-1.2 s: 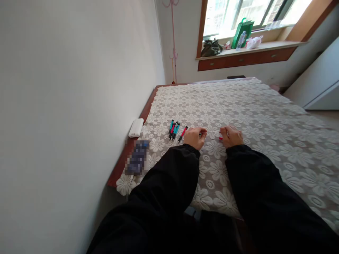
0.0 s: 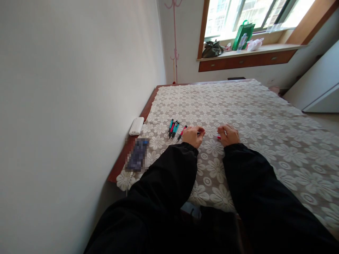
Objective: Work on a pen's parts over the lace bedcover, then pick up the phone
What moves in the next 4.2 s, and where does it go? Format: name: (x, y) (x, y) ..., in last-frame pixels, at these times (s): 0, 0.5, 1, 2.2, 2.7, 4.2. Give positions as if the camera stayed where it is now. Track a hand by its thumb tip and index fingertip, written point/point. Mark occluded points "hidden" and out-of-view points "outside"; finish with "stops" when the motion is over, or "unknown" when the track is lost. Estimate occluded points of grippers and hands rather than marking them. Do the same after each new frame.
right hand: (218, 128)/(218, 132) (218, 129)/(217, 130) (217, 129)/(217, 131) (219, 138)/(219, 134) (216, 136)/(213, 135) (214, 136)/(212, 137)

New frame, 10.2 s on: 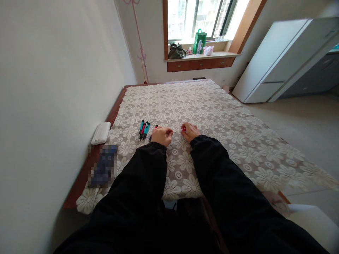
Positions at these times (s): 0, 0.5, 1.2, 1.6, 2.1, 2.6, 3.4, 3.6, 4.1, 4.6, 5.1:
left hand: (172, 134)/(173, 134) (171, 134)/(172, 134) (165, 129)/(165, 125) (169, 134)/(169, 132) (170, 136)/(171, 134) (172, 137)/(173, 135) (175, 137)/(176, 136) (176, 137)/(177, 135) (175, 135)/(176, 134) (172, 134)/(174, 132) (170, 134)/(172, 132)
right hand: (182, 133)/(182, 130) (183, 133)/(183, 131) (182, 131)/(181, 131) (181, 132)/(180, 132) (181, 133)/(179, 134) (181, 134)/(180, 134) (177, 136)/(176, 135) (177, 136)/(176, 135) (177, 135)/(177, 134) (178, 133)/(175, 132) (179, 132)/(177, 133)

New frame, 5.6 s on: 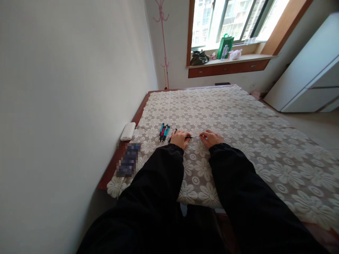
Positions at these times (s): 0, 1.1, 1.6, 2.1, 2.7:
left hand: (189, 139)/(191, 136) (128, 154)/(125, 147) (125, 155)/(124, 149) (128, 155)/(124, 148) (130, 157)/(124, 147)

